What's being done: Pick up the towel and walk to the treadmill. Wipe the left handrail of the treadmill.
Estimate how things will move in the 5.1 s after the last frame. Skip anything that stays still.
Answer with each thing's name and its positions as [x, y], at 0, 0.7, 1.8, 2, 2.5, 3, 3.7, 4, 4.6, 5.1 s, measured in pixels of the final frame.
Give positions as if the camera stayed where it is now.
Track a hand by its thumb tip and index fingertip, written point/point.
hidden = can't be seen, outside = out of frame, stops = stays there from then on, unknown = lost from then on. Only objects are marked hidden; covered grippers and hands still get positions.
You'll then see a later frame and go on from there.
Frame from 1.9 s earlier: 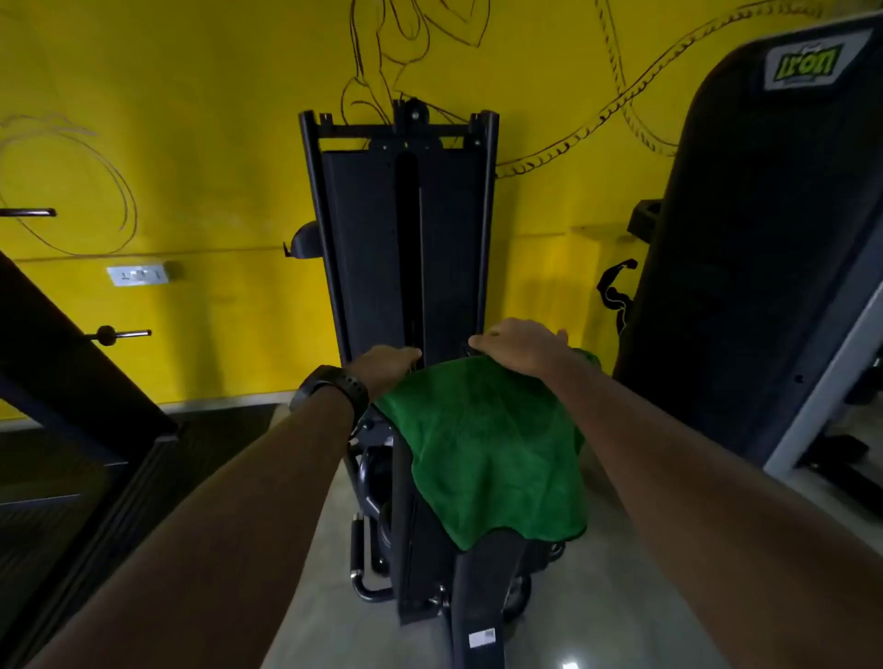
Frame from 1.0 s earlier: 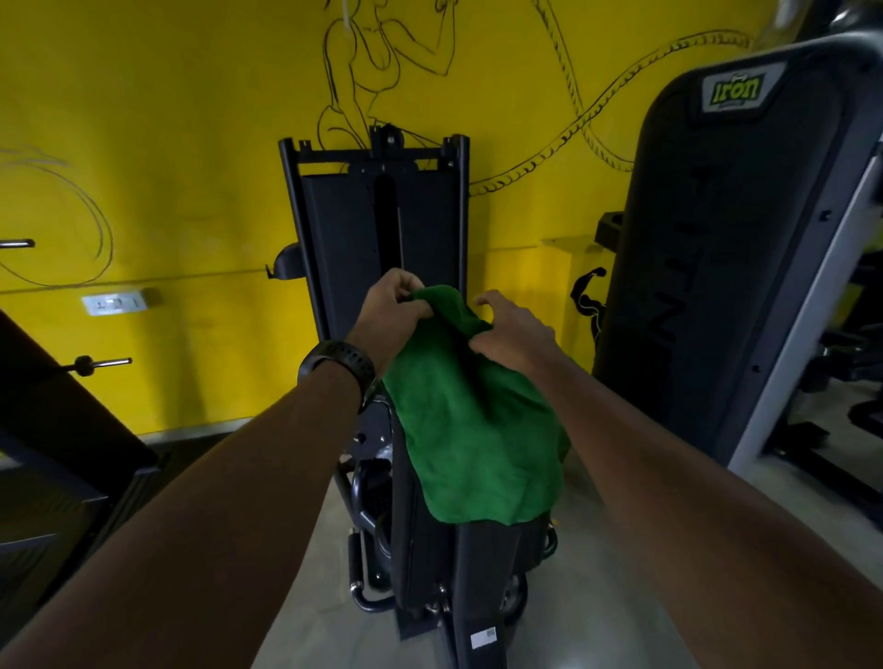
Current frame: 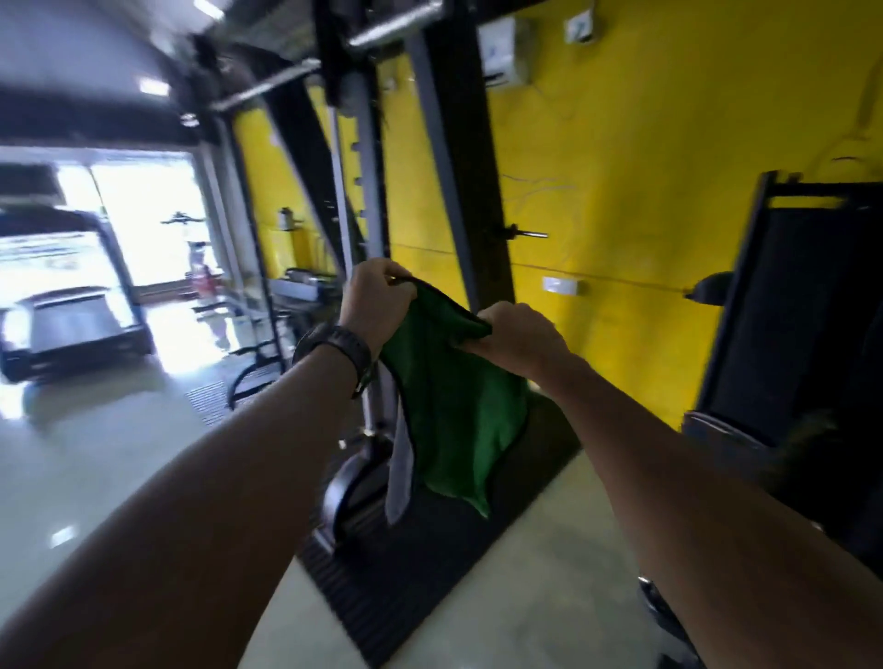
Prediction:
green and dark grey towel: [453, 400] outside outside outside outside outside outside outside outside outside
left hand: [411, 290]/[412, 282] outside outside outside outside outside outside outside outside outside
right hand: [452, 341]/[478, 348] outside outside outside outside outside outside outside outside outside

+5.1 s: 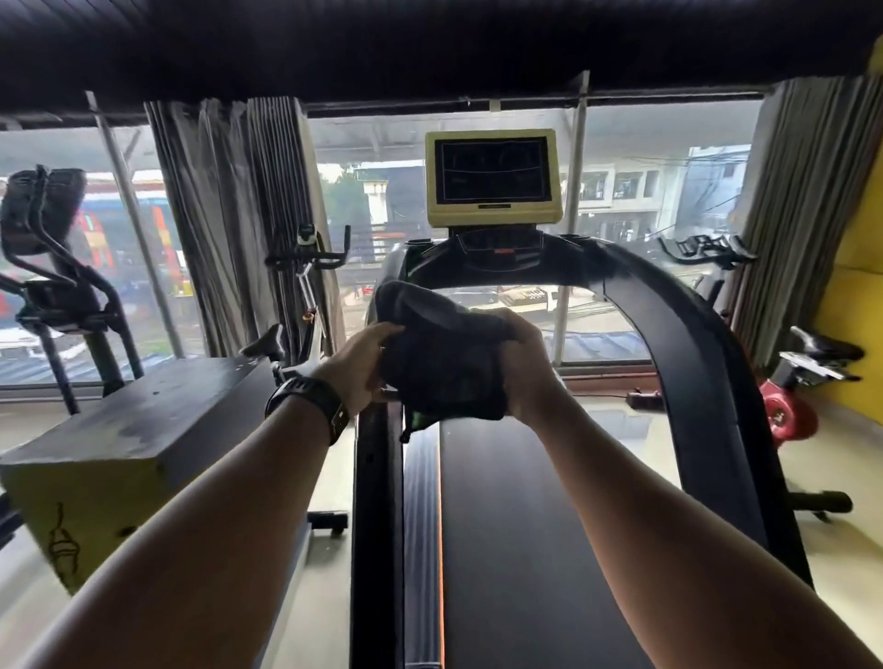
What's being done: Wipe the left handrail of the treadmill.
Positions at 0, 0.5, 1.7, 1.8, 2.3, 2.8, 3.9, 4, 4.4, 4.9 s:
green and dark grey towel: [444, 356] [428, 303] [377, 301] [374, 313] [370, 323] [370, 334] [366, 327] [370, 333] [369, 340] [371, 344]
left hand: [406, 327]/[418, 334] [410, 287]/[414, 272] [391, 318]/[349, 321] [395, 330]/[351, 336] [391, 346]/[351, 353] [392, 350]/[356, 364] [393, 347]/[348, 369] [392, 344]/[350, 374] [394, 351]/[350, 385] [391, 352]/[352, 385]
right hand: [476, 333]/[470, 325] [436, 293]/[444, 294] [386, 307]/[368, 312] [394, 333]/[369, 328] [379, 337]/[360, 343] [387, 348]/[364, 353] [360, 340]/[357, 345] [376, 349]/[363, 350] [376, 355]/[364, 356] [381, 360]/[369, 362]

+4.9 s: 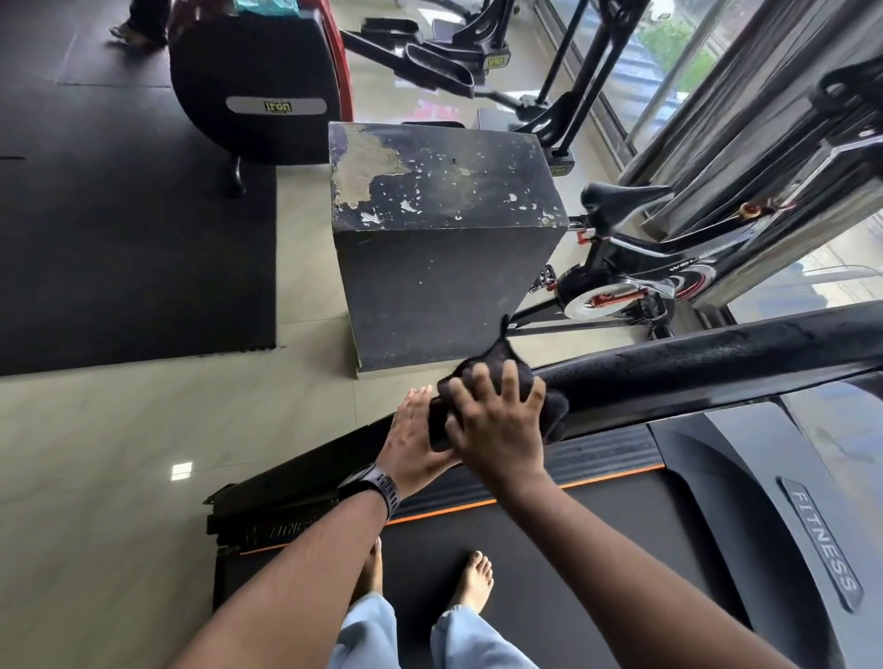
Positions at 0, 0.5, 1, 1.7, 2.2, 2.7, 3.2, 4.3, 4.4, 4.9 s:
green and dark grey towel: [502, 393] [497, 388] [505, 384] [522, 391] [516, 389] [525, 381] [554, 376] [538, 386] [545, 381] [565, 371]
left hand: [470, 443]/[429, 390] [453, 416]/[437, 386] [435, 411]/[433, 388] [444, 409]/[440, 387] [459, 423]/[445, 385] [453, 406]/[442, 383] [465, 404]/[449, 381] [472, 402]/[459, 381] [471, 399]/[459, 381] [478, 397]/[470, 382]
right hand: [457, 427]/[465, 403] [456, 428]/[462, 408] [448, 410]/[463, 397] [474, 422]/[484, 399] [470, 423]/[479, 403] [465, 404]/[478, 389] [493, 383]/[504, 366] [491, 421]/[495, 399] [483, 401]/[493, 383] [497, 373]/[508, 361]

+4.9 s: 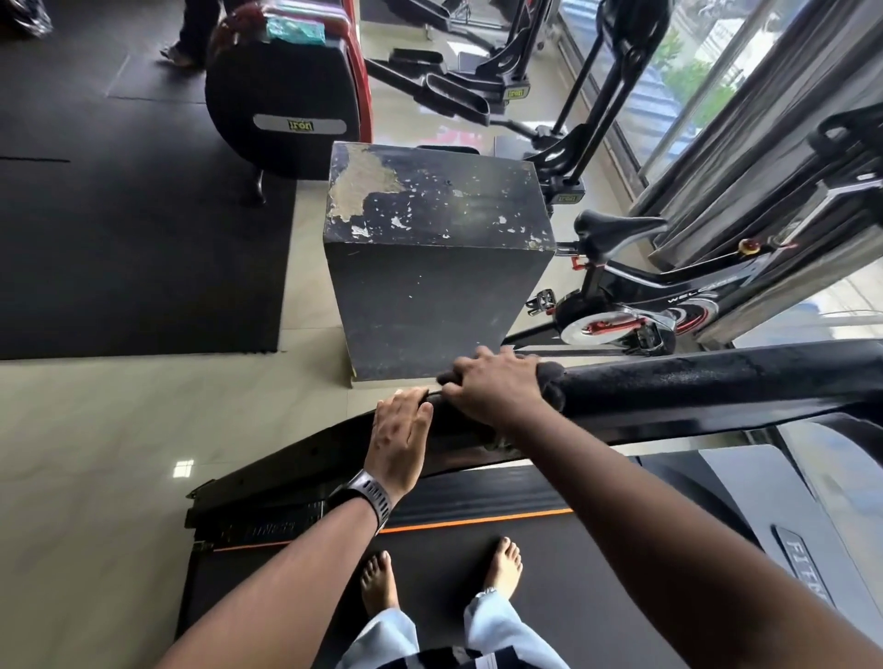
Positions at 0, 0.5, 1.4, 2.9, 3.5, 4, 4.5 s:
green and dark grey towel: [513, 386] [531, 385] [549, 387] [566, 384] [591, 383] [582, 390] [580, 385]
left hand: [422, 405]/[425, 392] [435, 403]/[436, 387] [447, 407]/[440, 383] [481, 409]/[467, 378] [490, 406]/[474, 381] [499, 407]/[481, 381] [505, 404]/[487, 379]
right hand: [445, 383]/[462, 373] [465, 385]/[481, 375] [492, 393]/[507, 376] [499, 383]/[513, 371] [533, 383]/[547, 368] [523, 403]/[537, 384] [519, 396]/[533, 380]

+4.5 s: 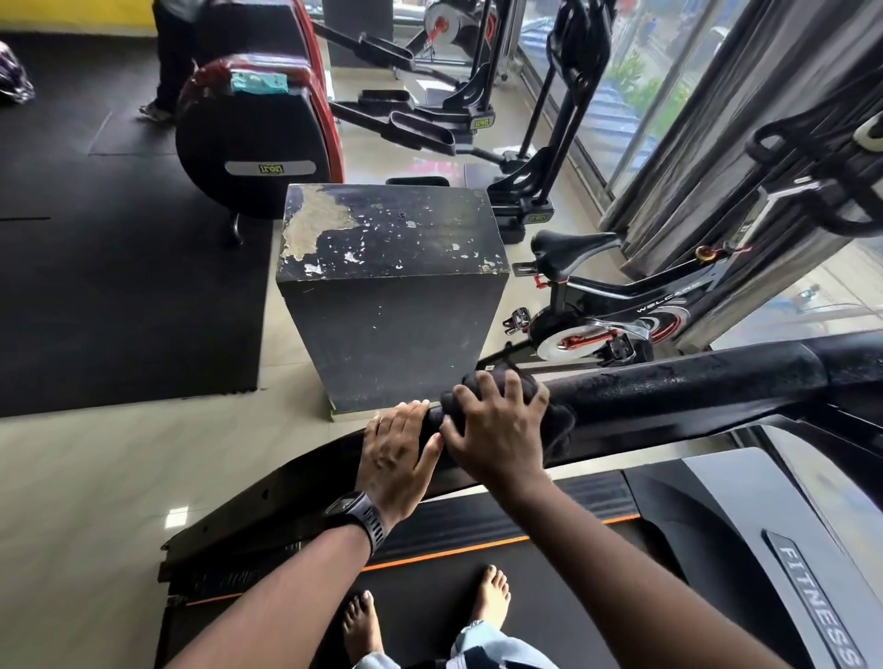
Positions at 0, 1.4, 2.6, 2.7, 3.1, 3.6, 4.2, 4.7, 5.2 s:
green and dark grey towel: [508, 408] [539, 398] [554, 401] [563, 399] [568, 395] [588, 386] [586, 398] [587, 395] [599, 391]
left hand: [435, 433]/[423, 408] [461, 425]/[451, 400] [474, 423]/[464, 396] [478, 423]/[466, 395] [484, 421]/[472, 393] [499, 418]/[487, 390] [503, 417]/[488, 391] [513, 419]/[497, 389] [523, 413]/[506, 388]
right hand: [447, 424]/[465, 406] [470, 393]/[485, 384] [493, 416]/[505, 400] [499, 392]/[512, 382] [502, 395]/[515, 384] [521, 373]/[532, 366] [527, 412]/[541, 388] [525, 416]/[538, 397] [536, 403]/[542, 388]

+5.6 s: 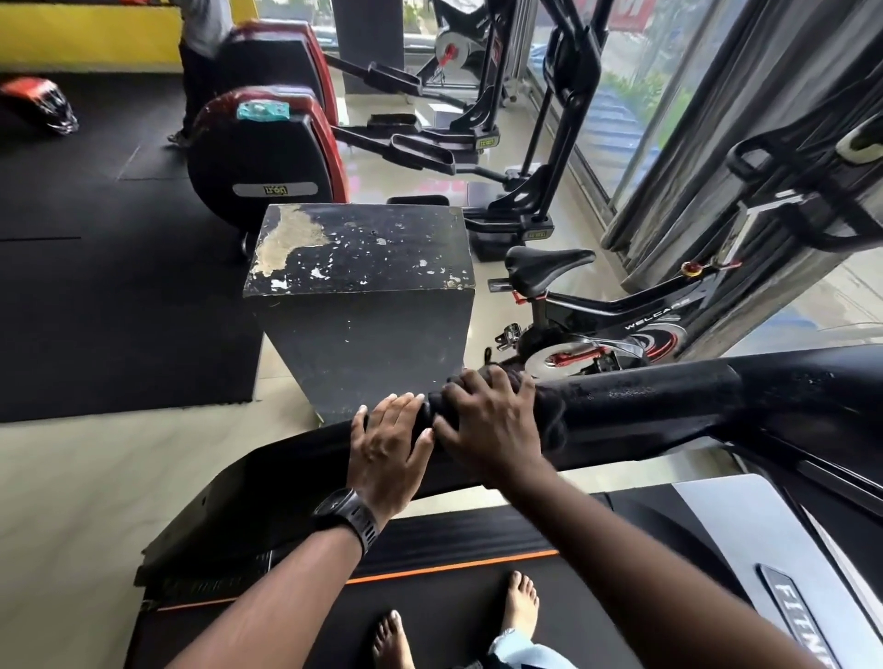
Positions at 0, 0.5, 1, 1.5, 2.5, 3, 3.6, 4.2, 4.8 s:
green and dark grey towel: [505, 410] [520, 403] [543, 398] [561, 390] [579, 405] [577, 408] [582, 389] [608, 397] [600, 400]
left hand: [427, 429]/[420, 402] [435, 429]/[426, 400] [443, 432]/[432, 398] [455, 431]/[439, 399] [486, 430]/[467, 394] [494, 430]/[472, 394] [505, 425]/[482, 391] [513, 418]/[488, 387] [519, 421]/[494, 388]
right hand: [438, 420]/[453, 404] [450, 401]/[464, 388] [472, 383]/[487, 375] [499, 376]/[514, 372] [516, 412]/[532, 391] [512, 418]/[525, 399] [512, 383]/[520, 372] [545, 383]/[563, 363] [536, 407]/[538, 385]

